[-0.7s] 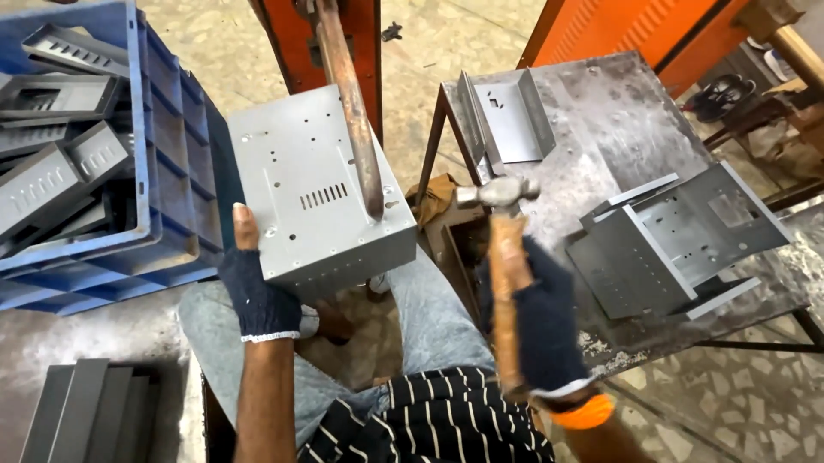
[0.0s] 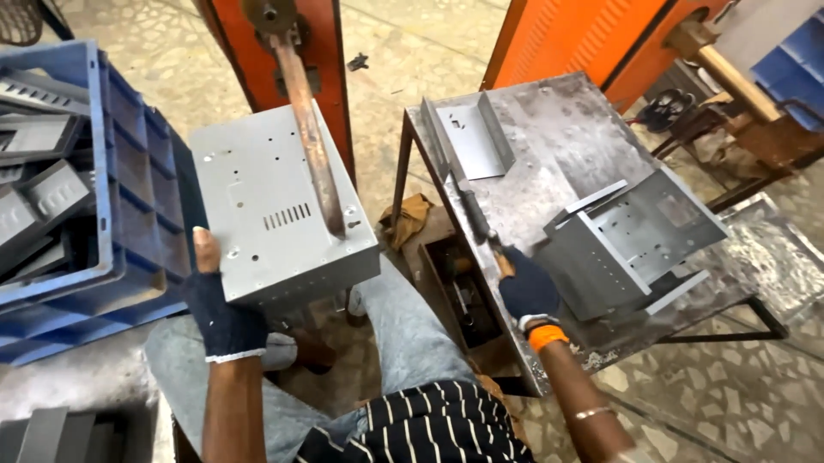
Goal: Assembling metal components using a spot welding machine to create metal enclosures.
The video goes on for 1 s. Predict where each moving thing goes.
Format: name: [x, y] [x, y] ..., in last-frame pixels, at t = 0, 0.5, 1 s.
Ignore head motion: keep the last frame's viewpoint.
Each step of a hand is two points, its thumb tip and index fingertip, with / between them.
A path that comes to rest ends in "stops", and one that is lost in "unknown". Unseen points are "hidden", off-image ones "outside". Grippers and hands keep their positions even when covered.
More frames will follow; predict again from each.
grey sheet metal enclosure with vent slots: [283, 206] [354, 193] [354, 237]
hammer with wooden handle: [507, 270] [531, 273] [531, 273]
left hand: [196, 239]/[223, 227] [267, 196]/[292, 208] [312, 224]/[294, 216]
right hand: [501, 266]/[500, 250] [438, 189]/[421, 184] [395, 211]/[414, 179]

